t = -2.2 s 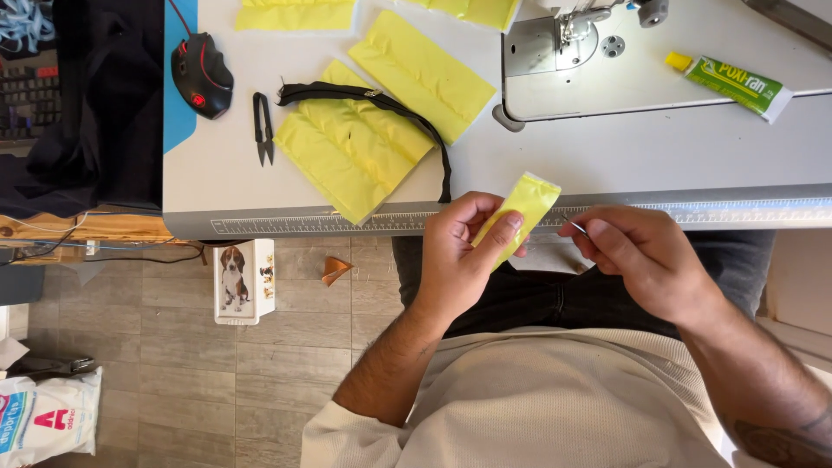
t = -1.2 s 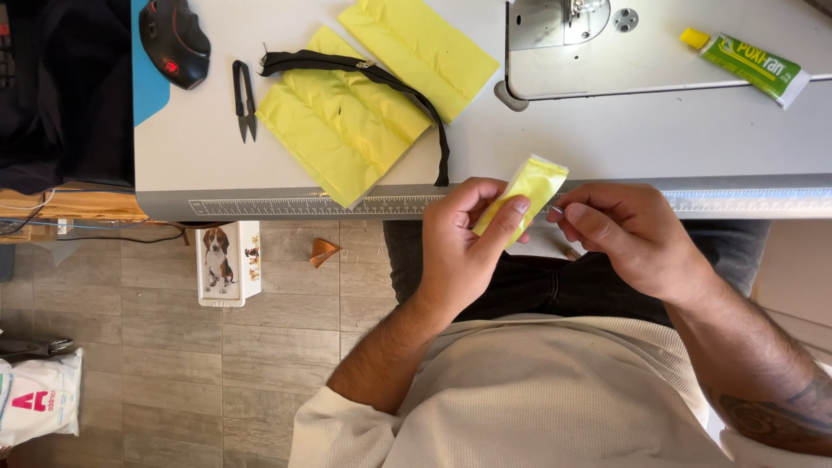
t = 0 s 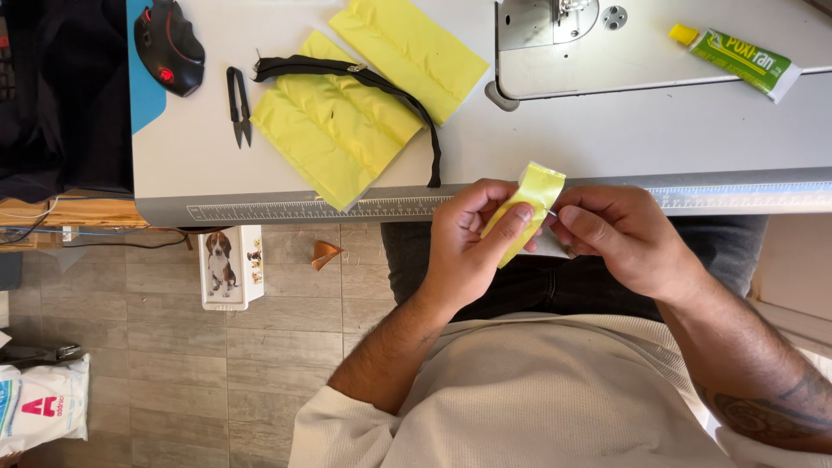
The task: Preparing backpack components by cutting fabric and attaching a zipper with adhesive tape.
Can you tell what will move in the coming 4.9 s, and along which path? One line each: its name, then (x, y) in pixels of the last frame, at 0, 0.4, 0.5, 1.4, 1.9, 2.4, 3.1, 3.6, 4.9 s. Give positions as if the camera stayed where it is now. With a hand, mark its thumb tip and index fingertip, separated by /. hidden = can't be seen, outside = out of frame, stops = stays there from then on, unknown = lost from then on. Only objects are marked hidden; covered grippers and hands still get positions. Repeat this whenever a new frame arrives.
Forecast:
yellow padded fabric strip: (529, 205) (531, 204) (535, 202) (548, 208) (538, 226) (545, 228) (550, 235) (555, 240) (560, 216)
metal thread snips: (554, 214) (554, 218) (555, 217) (565, 225) (560, 224) hidden hidden hidden (611, 200)
left hand: (528, 211)/(530, 204) (527, 206)/(529, 181) (532, 208)/(534, 179) (542, 221)/(565, 198) (547, 231)/(562, 189) (559, 237)/(573, 193) (570, 248)/(584, 201) (575, 260)/(587, 202) (552, 228)/(543, 190)
right hand: (565, 210)/(544, 229) (569, 214)/(543, 222) (569, 213)/(555, 235) (570, 215)/(574, 241) (567, 215)/(576, 244) (569, 222)/(553, 228) (565, 221)/(565, 243) (569, 223)/(568, 241) (587, 205)/(578, 200)

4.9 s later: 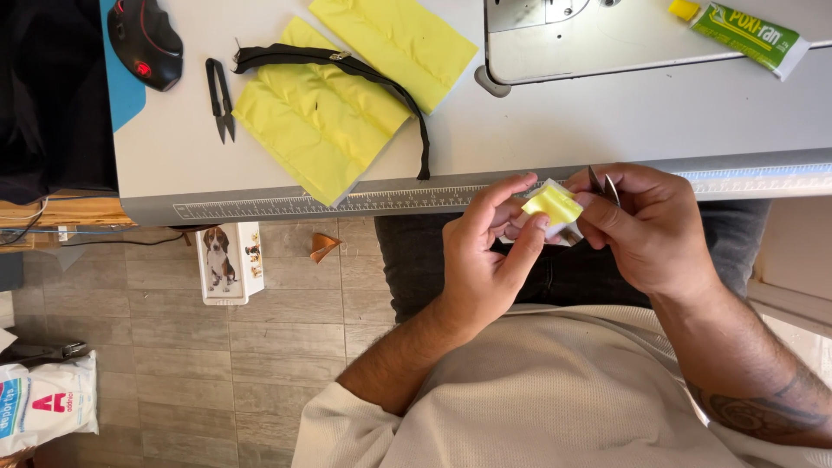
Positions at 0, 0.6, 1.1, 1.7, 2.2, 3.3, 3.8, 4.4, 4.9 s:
yellow padded fabric strip: (551, 207) (546, 210) (552, 216) (545, 211) (543, 219) (556, 216) (559, 229) (553, 244) (564, 174)
metal thread snips: (605, 189) (614, 194) (605, 194) (597, 211) (594, 221) (597, 243) (616, 231) (606, 246) (636, 246)
left hand: (543, 220)/(532, 181) (544, 225)/(523, 182) (557, 222)/(551, 190) (546, 216)/(528, 190) (545, 215)/(543, 177) (536, 212)/(525, 198) (546, 233)/(536, 223) (558, 245)/(551, 244) (519, 188)/(515, 190)
right hand: (580, 195)/(571, 189) (578, 199)/(588, 199) (571, 203)/(579, 196) (557, 228)/(581, 190) (550, 230)/(562, 208) (566, 220)/(600, 186) (563, 245)/(593, 164) (556, 261)/(567, 187) (625, 252)/(612, 230)

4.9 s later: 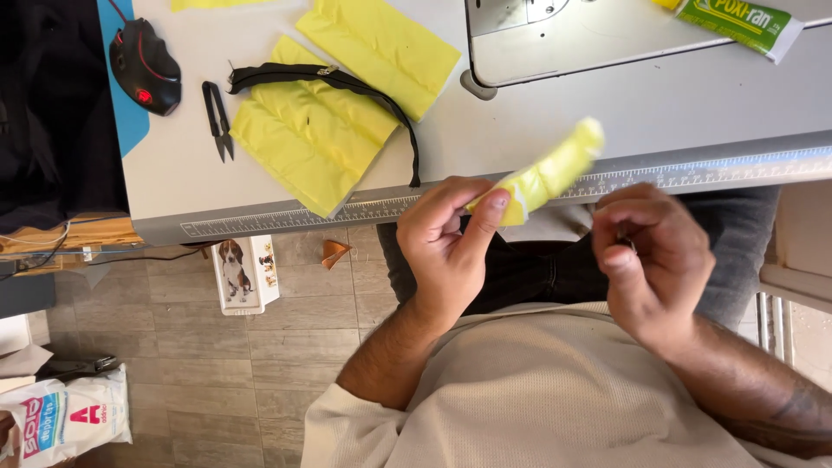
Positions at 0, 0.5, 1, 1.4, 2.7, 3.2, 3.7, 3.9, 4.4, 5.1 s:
yellow padded fabric strip: (546, 175) (553, 177) (542, 175) (552, 177) (575, 174) (580, 168) (583, 150) (607, 134) (507, 215) outside
metal thread snips: (625, 243) (549, 223) (539, 223) (540, 218) hidden hidden (528, 186) (542, 174) (577, 203) (616, 234)
small yellow fabric tab: hidden hidden hidden hidden hidden hidden hidden (497, 202) (487, 245) (293, 125)
left hand: (502, 192)/(500, 193) (511, 196)/(508, 194) (511, 206)/(504, 199) (512, 204)/(505, 191) (531, 201)/(525, 194) (524, 199)/(520, 195) (516, 194)/(516, 189) (497, 193)/(498, 191) (489, 232)/(489, 221) outside
right hand: (612, 251)/(602, 228) (565, 207)/(539, 253) (554, 204)/(542, 256) (556, 205)/(546, 255) (563, 194)/(548, 222) (565, 195)/(554, 218) (554, 180)/(545, 216) (570, 168)/(551, 198) (527, 258)/(524, 251) (630, 243)/(621, 221)

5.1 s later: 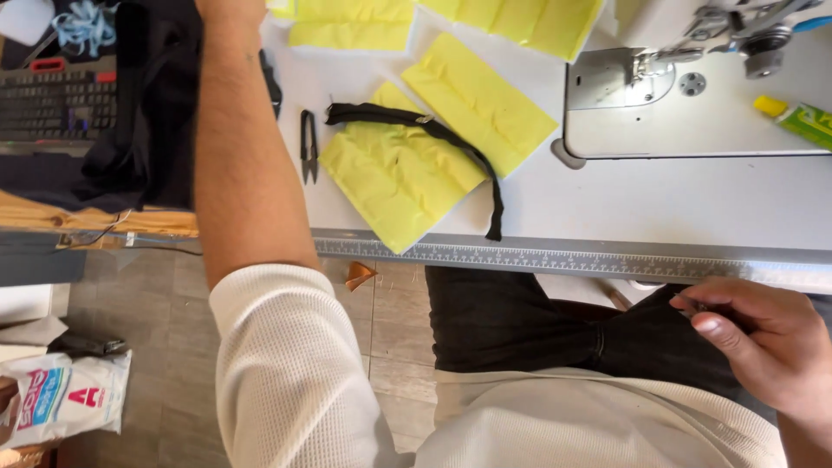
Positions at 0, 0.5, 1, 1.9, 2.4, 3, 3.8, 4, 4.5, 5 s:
metal thread snips: (695, 311) hidden hidden hidden (767, 87) stops
black zipper: (438, 129) (438, 129) (438, 129) (476, 150) (496, 164) (468, 170) (471, 166) (472, 166) (472, 167) (507, 182)
large yellow quilted fabric panel: (400, 169) (400, 169) (400, 169) (449, 199) (445, 207) (411, 215) (431, 210) (429, 211) (427, 209) (431, 215)
small yellow fabric tab: (409, 166) (300, 76) (364, 260) (443, 233) (425, 259) (402, 261) (411, 260) (408, 260) (398, 249) (524, 269)
left hand: (299, 22)/(296, 17) (306, 72)/(291, 48) (372, 259)/(357, 234) (441, 241)/(446, 227) (444, 246)/(431, 230) (426, 249)/(399, 241) (438, 240)/(406, 221) (431, 241)/(407, 216) (422, 235)/(395, 210) (532, 276)/(516, 219)

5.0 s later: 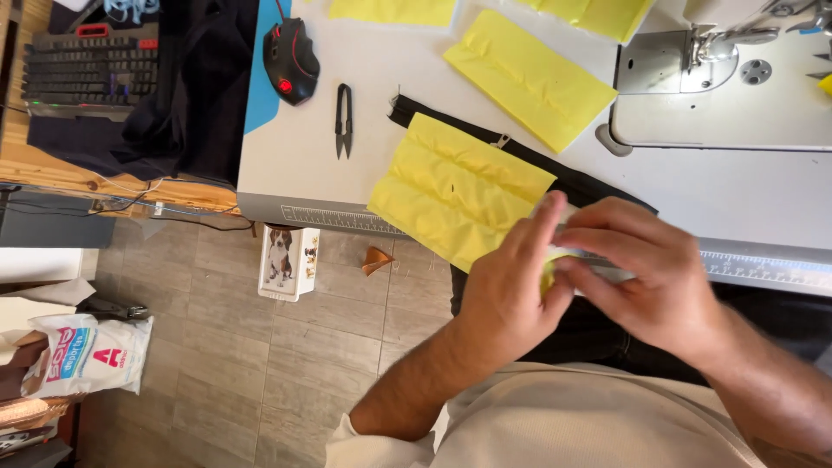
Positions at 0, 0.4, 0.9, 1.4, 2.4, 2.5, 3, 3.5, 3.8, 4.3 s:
small yellow fabric tab: (556, 254) (668, 163) (652, 169) (602, 251) (634, 225) (639, 225) (663, 220) stops
left hand: (562, 263)/(553, 201) (438, 82)/(440, 26) (570, 171)/(562, 121) (587, 259)/(583, 206) (530, 222)/(524, 203) (535, 225)/(527, 204) (547, 227)/(536, 204) stops
right hand: (556, 269)/(560, 238) (670, 167)/(689, 147) (655, 174)/(672, 154) (605, 255)/(605, 222) (639, 216)/(643, 206) (645, 217)/(649, 205) (668, 211)/(673, 199) stops

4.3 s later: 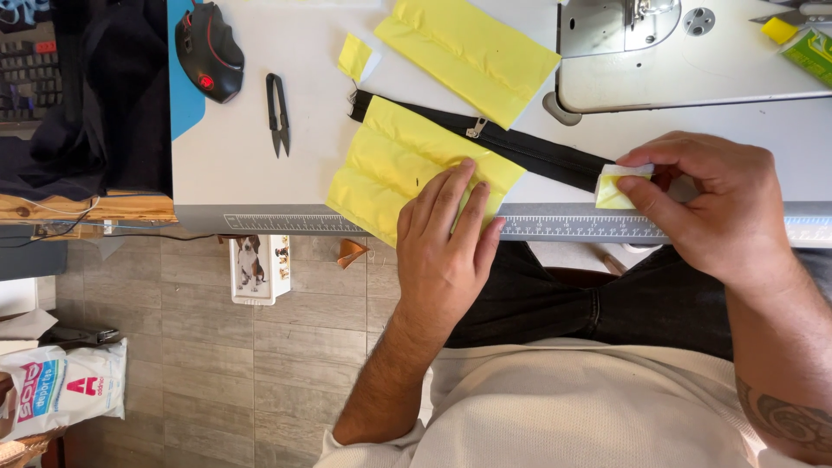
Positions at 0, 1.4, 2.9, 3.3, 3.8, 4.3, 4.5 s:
black zipper: (497, 137) (497, 137) (497, 137) (497, 137) (468, 121) (468, 120) (465, 110)
small yellow fabric tab: (621, 186) (584, 166) (575, 181) (548, 186) (549, 184) (548, 193) (533, 200)
left hand: (503, 212)/(486, 190) (511, 224)/(474, 178) (488, 229)/(487, 195) (518, 249)/(472, 176) (370, 97)/(377, 59) (352, 81)/(343, 49) (357, 49)/(345, 17)
right hand: (624, 175)/(626, 166) (613, 153)/(592, 154) (600, 169)/(582, 171) (569, 178)/(551, 177) (570, 174)/(554, 177) (572, 185)/(558, 192) (552, 193)/(542, 196)

